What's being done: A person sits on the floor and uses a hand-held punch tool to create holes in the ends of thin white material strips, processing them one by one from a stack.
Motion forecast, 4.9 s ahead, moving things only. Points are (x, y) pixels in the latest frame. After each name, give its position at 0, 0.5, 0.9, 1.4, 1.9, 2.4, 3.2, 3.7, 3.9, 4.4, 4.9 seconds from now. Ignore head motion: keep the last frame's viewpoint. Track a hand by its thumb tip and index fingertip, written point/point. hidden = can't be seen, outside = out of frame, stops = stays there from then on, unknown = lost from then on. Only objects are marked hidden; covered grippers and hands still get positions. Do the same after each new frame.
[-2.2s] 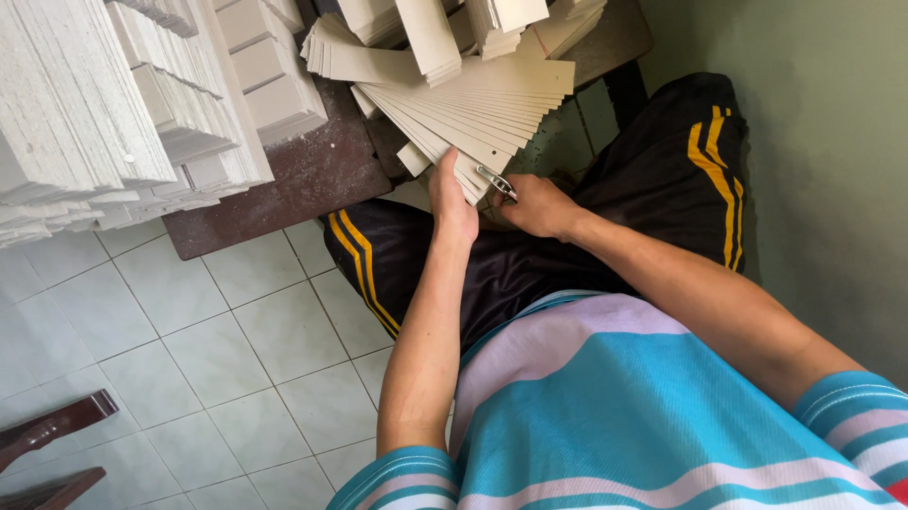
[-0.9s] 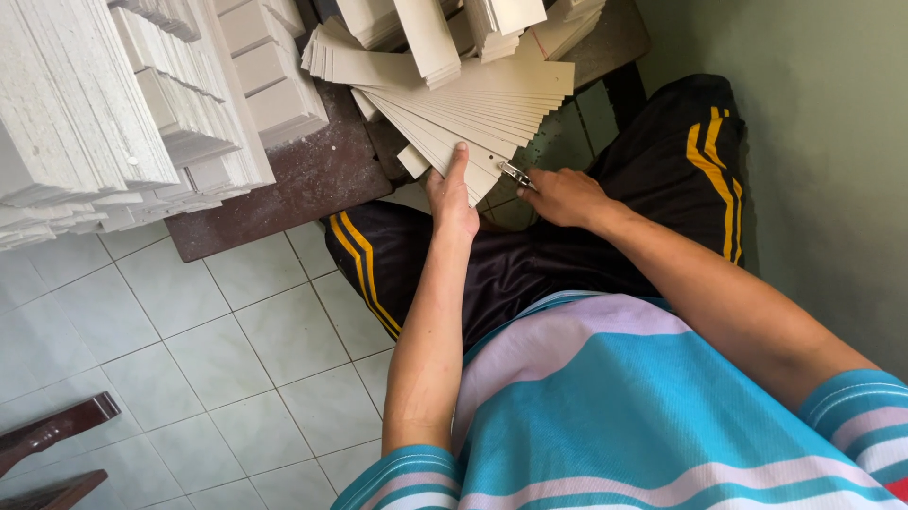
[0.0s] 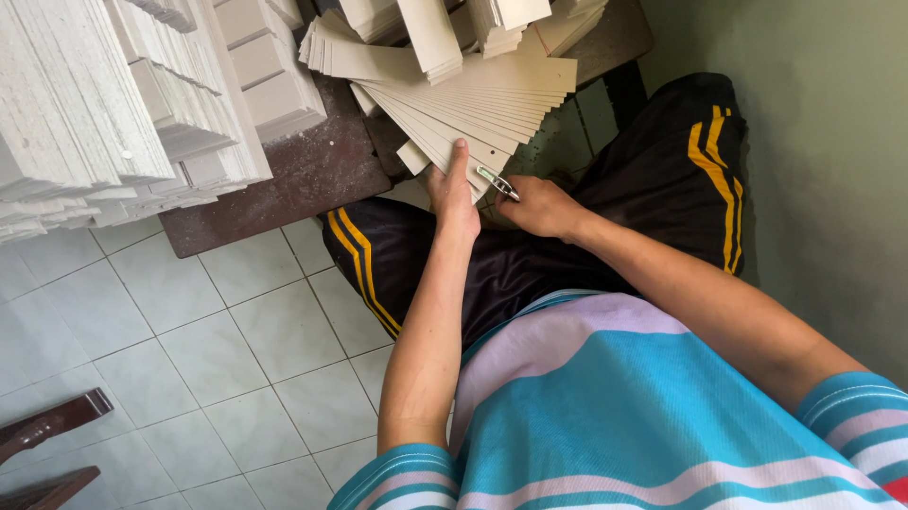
metal hand-held hole punch: (499, 184) (499, 183) (507, 172) (511, 186) (498, 186) (500, 184) (509, 171) (514, 186) (520, 186) (505, 186) (500, 183)
right hand: (497, 205)/(502, 209) (505, 210)/(499, 209) (516, 192)/(533, 191) (509, 201)/(530, 207) (499, 206)/(513, 211) (503, 214)/(497, 210) (514, 192)/(527, 196) (513, 199)/(535, 208) (522, 199)/(541, 212) (506, 201)/(526, 213) (493, 210)/(499, 209)

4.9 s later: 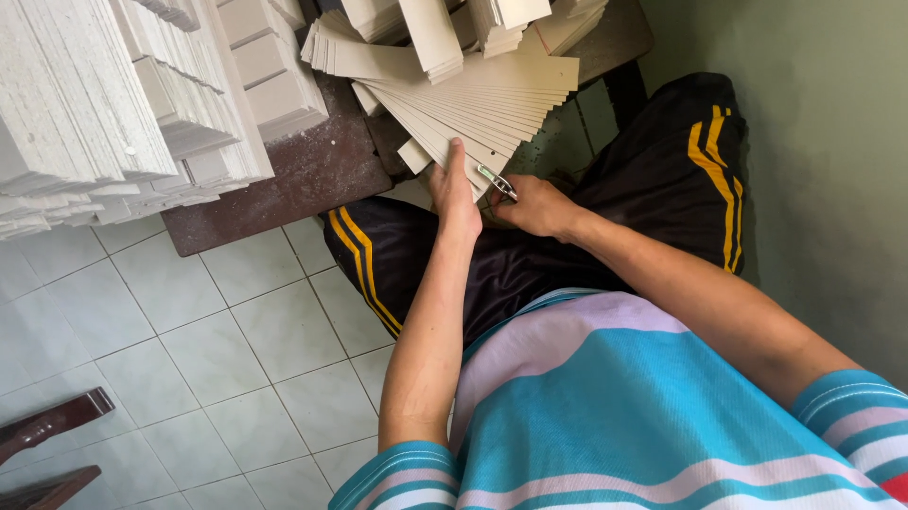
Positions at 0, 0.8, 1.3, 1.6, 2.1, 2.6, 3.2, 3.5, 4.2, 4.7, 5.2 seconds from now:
right hand: (492, 210)/(499, 209) (513, 191)/(530, 190) (510, 192)/(530, 203) (496, 203)/(514, 213) (499, 213)/(495, 211) (509, 202)/(510, 200) (515, 183)/(525, 188) (517, 192)/(540, 198) (516, 200)/(533, 212) (496, 204)/(514, 214) (502, 212)/(496, 211)

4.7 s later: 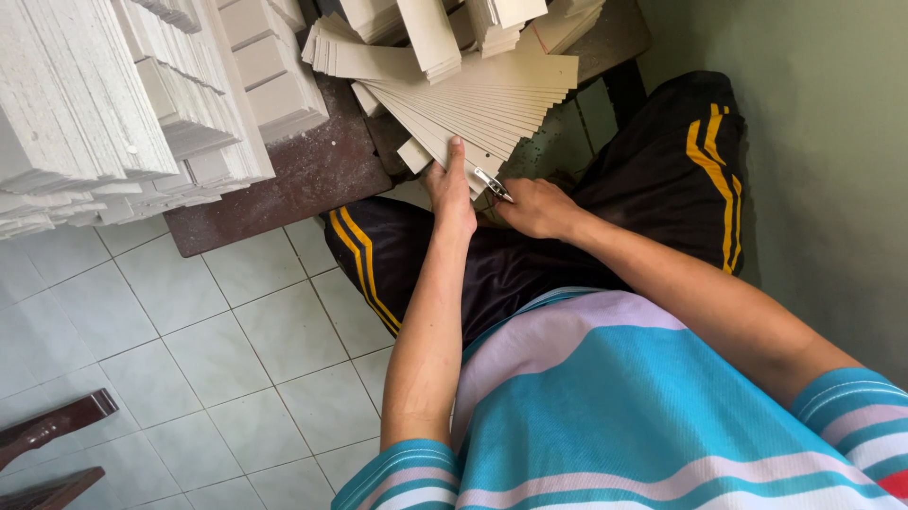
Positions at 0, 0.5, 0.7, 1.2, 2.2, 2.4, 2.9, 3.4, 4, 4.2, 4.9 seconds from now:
metal hand-held hole punch: (495, 186) (499, 184) (502, 181) (507, 174) (494, 189) (494, 189) (497, 189) (496, 188) (509, 190) (535, 186) (580, 62)
left hand: (457, 139)/(456, 142) (451, 137)/(453, 135) (453, 141)/(448, 150) (459, 141)/(459, 145) (460, 137)/(458, 142) (460, 135)/(460, 140) (458, 136)/(459, 138) (459, 137)/(459, 140) (460, 128)/(459, 134) (456, 136)/(453, 140) (468, 123)/(468, 120)
right hand: (497, 202)/(515, 212) (504, 210)/(497, 209) (508, 205)/(500, 205) (510, 193)/(516, 190) (493, 211)/(506, 219) (495, 212)/(503, 215) (501, 215)/(493, 213) (501, 206)/(516, 204) (513, 201)/(510, 199) (541, 203)/(526, 183) (565, 78)/(549, 84)

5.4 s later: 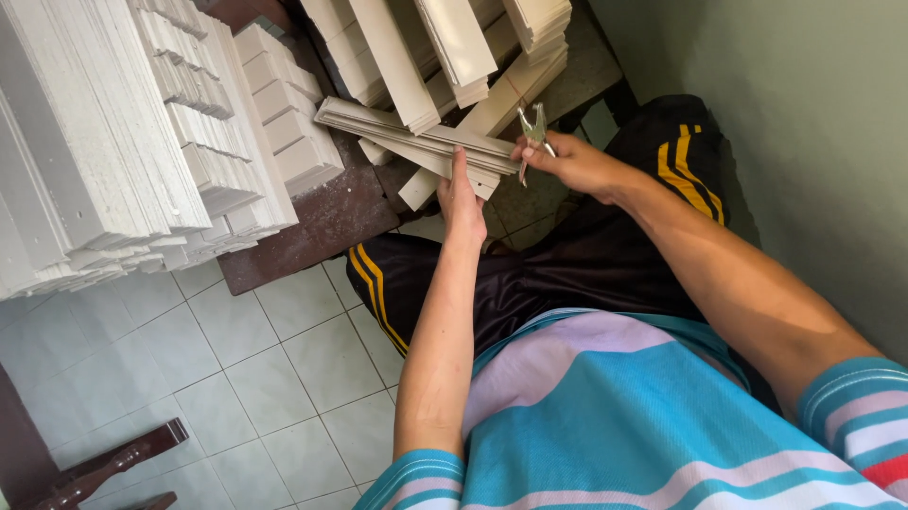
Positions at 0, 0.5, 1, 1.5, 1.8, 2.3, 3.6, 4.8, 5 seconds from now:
metal hand-held hole punch: (535, 137) (499, 199) (480, 240) (508, 213) (534, 202) (592, 174) (619, 150) stops
bundle of thin white strips: (421, 143) (408, 149) (396, 156) (386, 158) (390, 155) (366, 163) (341, 184) (294, 205) (295, 200)
left hand: (460, 150)/(455, 169) (468, 152)/(445, 177) (469, 171)/(425, 190) (441, 203)/(403, 199) (442, 213)/(406, 197) (394, 222)/(369, 203) (349, 191)/(332, 183) (330, 205)/(297, 203) (327, 207)/(300, 203)
right hand: (521, 150)/(516, 149) (493, 221)/(488, 208) (478, 259)/(482, 246) (503, 230)/(499, 222) (525, 215)/(535, 218) (585, 190)/(585, 174) (608, 158)/(612, 142) stops

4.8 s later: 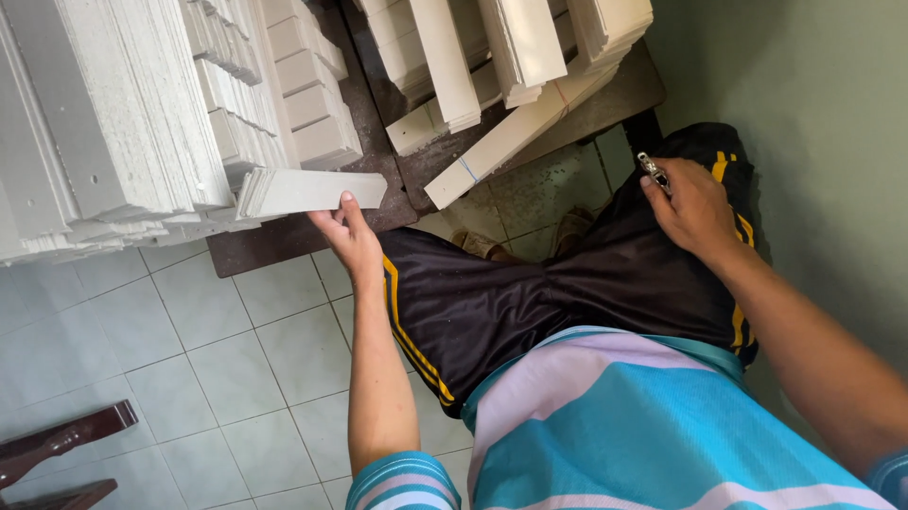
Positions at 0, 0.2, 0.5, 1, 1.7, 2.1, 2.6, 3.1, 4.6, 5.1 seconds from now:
bundle of thin white strips: (309, 193) (310, 187) (340, 177) (351, 197) (356, 185) (354, 187) (245, 153) hidden outside outside
left hand: (348, 197)/(312, 190) (344, 198)/(314, 191) (341, 216)/(327, 207) (349, 220)/(337, 207) (362, 195)/(341, 177) (356, 204)/(343, 192) (317, 227)/(289, 191) unknown

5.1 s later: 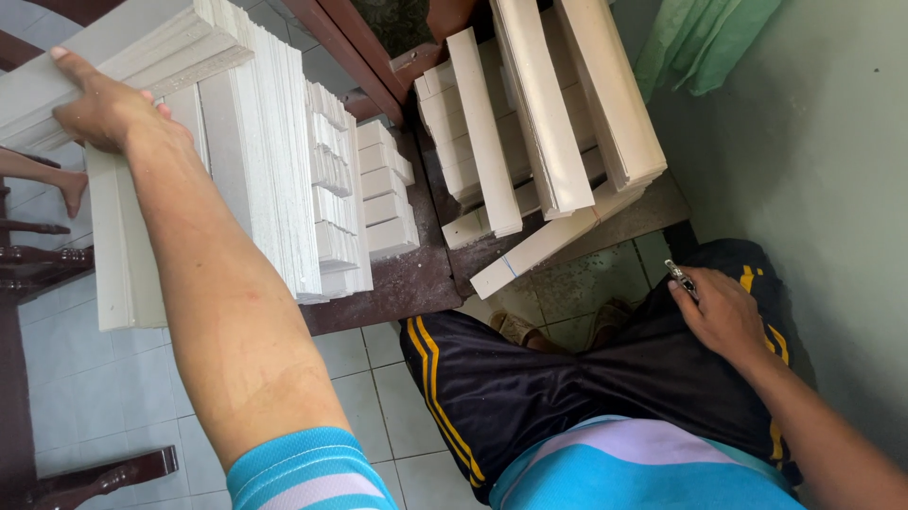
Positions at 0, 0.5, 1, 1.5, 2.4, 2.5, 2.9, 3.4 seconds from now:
bundle of thin white strips: (102, 60) (131, 50) (194, 53) (194, 53) (194, 53) (194, 53) hidden hidden
left hand: (44, 54)/(93, 88) (54, 83)/(107, 94) (421, 142)/(392, 125) (514, 193)/(473, 175) (503, 188)/(469, 181) stops

